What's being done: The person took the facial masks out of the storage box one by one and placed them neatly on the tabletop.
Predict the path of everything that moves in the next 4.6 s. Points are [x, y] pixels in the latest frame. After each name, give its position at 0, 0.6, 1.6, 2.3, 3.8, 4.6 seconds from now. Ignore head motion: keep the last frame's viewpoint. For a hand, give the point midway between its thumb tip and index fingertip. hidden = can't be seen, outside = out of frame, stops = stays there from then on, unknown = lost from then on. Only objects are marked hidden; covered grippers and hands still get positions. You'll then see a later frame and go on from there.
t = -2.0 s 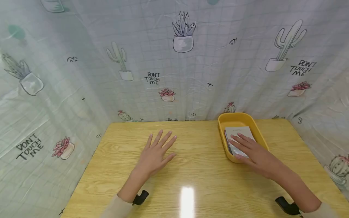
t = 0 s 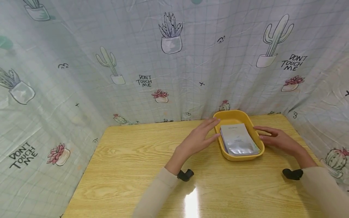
left hand: [219, 127] [232, 122] [239, 118] [234, 124] [236, 121] [233, 128]

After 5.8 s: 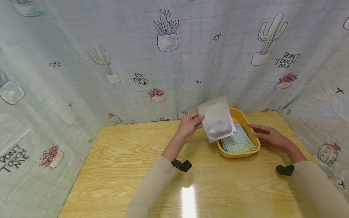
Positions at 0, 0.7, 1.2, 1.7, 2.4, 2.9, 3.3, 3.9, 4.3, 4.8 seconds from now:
silver-white facial mask packet: [217, 119] [193, 123] [184, 125] [177, 129] [185, 134] [185, 133] [184, 133] [174, 133] [158, 133] [147, 136]
left hand: [204, 117] [180, 121] [172, 122] [166, 125] [177, 128] [177, 128] [176, 128] [165, 128] [150, 128] [138, 130]

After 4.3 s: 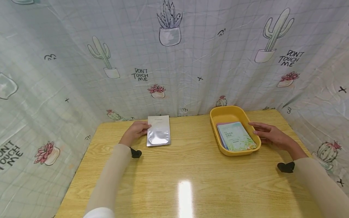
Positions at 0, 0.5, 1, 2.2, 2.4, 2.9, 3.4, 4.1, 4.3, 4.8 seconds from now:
silver-white facial mask packet: [159, 130] [147, 134] stops
left hand: [149, 125] [137, 127] [138, 128] [138, 125] [156, 120] [203, 129] [230, 128] [233, 125] [235, 124] [236, 122]

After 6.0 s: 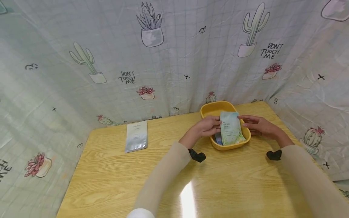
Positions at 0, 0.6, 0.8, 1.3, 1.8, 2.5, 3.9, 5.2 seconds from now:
light green facial mask packet: [231, 128] [231, 128] [231, 128] [230, 124] [223, 114] [190, 112] [162, 132] [157, 131]
left hand: [224, 119] [226, 123] [227, 124] [220, 121] [212, 113] [179, 111] [152, 130] [148, 127]

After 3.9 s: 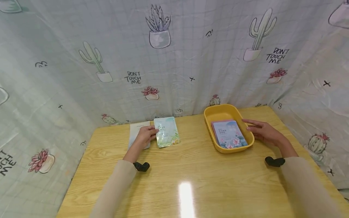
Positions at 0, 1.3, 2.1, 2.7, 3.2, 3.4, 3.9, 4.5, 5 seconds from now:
left hand: [155, 130] [151, 127] [148, 126] [150, 124] [173, 120] [185, 118] [213, 120] [228, 121] [228, 124]

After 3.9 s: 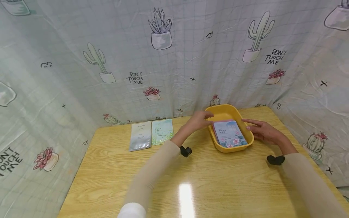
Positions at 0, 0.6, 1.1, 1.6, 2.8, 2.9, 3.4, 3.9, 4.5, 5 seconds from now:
left hand: [213, 120] [228, 121] [228, 124] [228, 123] [232, 117] [230, 118] [229, 124] [230, 126] [226, 122] [228, 125]

